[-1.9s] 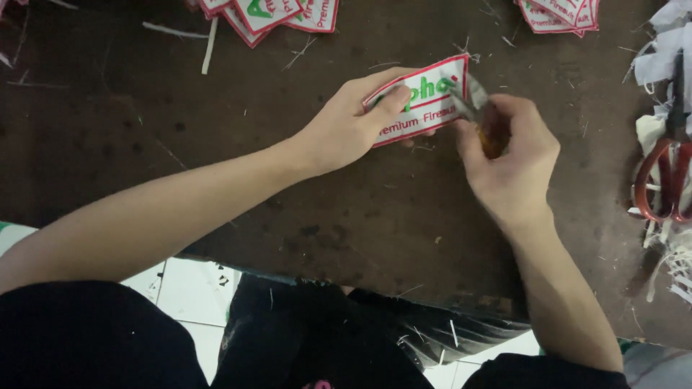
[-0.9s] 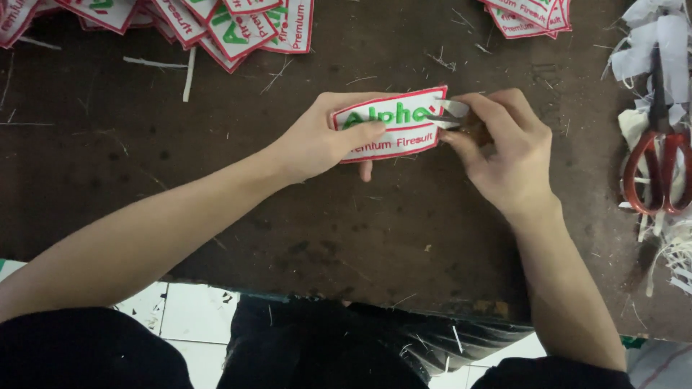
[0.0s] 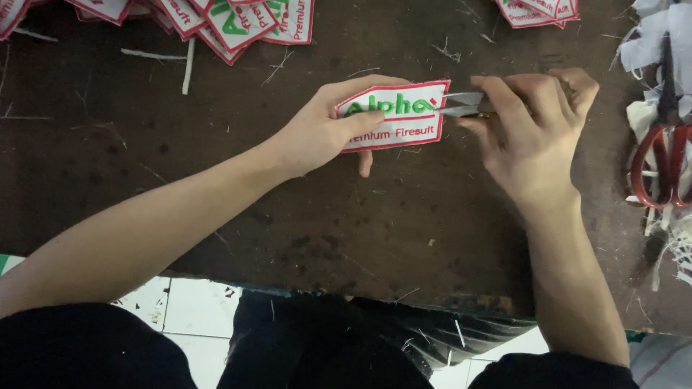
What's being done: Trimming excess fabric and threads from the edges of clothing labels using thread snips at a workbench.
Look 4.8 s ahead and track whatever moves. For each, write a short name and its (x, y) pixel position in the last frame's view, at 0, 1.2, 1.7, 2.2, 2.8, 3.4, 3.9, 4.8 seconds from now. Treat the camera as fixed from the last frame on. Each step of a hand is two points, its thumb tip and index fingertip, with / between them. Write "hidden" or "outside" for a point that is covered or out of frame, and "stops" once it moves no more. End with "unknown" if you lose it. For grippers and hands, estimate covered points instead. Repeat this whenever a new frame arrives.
white Alpha patch with red border: (391, 115) (392, 116) (392, 113) (392, 116) (402, 110) (405, 76) (398, 77) (401, 81)
small metal thread snips: (474, 105) (467, 113) (473, 110) (469, 115) (528, 97) (469, 116) (444, 124) (442, 127)
left hand: (386, 115)/(413, 95) (383, 114)/(413, 97) (383, 112)/(409, 94) (377, 116)/(411, 96) (387, 109)/(417, 109) (377, 94)/(397, 101) (376, 99)/(401, 85) (382, 106)/(405, 89)
right hand: (461, 118)/(480, 77) (455, 117)/(474, 94) (457, 123)/(474, 100) (452, 132)/(473, 110) (519, 106)/(508, 81) (455, 125)/(475, 112) (427, 139)/(454, 131) (430, 136)/(454, 132)

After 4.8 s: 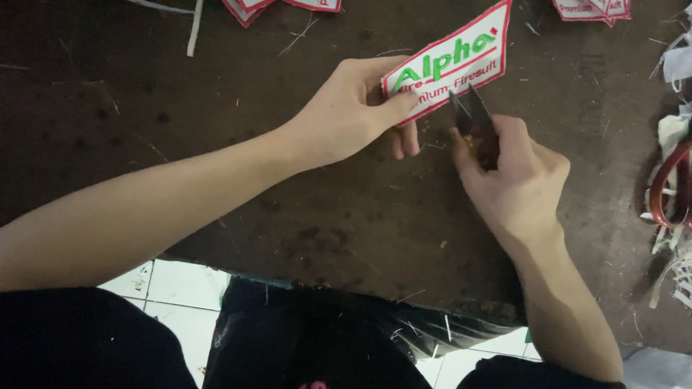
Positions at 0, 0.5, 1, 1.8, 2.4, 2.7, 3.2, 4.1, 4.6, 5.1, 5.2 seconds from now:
white Alpha patch with red border: (447, 68) (439, 63) (438, 60) (437, 68) (456, 73) (451, 67) (449, 67) (459, 74) (457, 64) (453, 74) (452, 72)
small metal thread snips: (474, 123) (471, 106) (476, 111) (468, 120) (460, 117) (468, 113) (459, 118) (465, 128) (460, 110) (469, 102) (467, 103)
left hand: (422, 95)/(448, 77) (417, 99)/(439, 103) (418, 98)/(438, 99) (415, 93)/(432, 104) (411, 96)/(435, 93) (409, 99)/(422, 84) (412, 98)/(429, 82) (416, 92)/(442, 76) (418, 85)/(437, 89) (416, 90)/(447, 70) (416, 89)/(446, 65)
right hand: (459, 132)/(487, 130) (453, 120)/(481, 113) (469, 122)/(485, 117) (453, 128)/(478, 119) (448, 124)/(474, 99) (456, 120)/(490, 105) (448, 133)/(479, 115) (450, 131)/(477, 140) (456, 123)/(478, 122) (455, 117)/(481, 117) (452, 118)/(479, 118)

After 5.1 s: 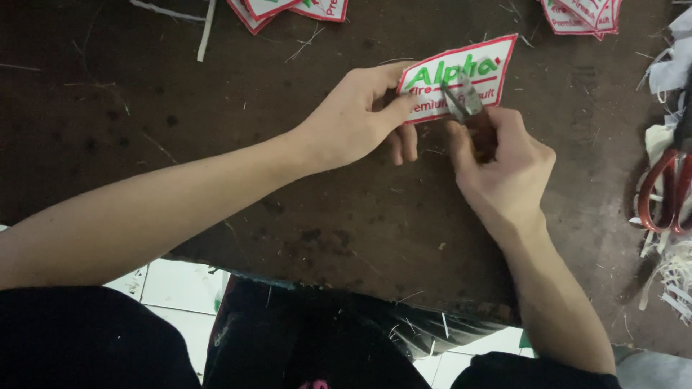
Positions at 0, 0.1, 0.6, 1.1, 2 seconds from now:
left hand: (419, 98)/(448, 79) (419, 97)/(448, 75) (425, 109)/(447, 96) (424, 94)/(449, 97) (417, 105)/(453, 65)
right hand: (455, 124)/(479, 124) (452, 125)/(477, 126) (440, 130)/(465, 130) (448, 132)/(463, 130) (457, 125)/(485, 131)

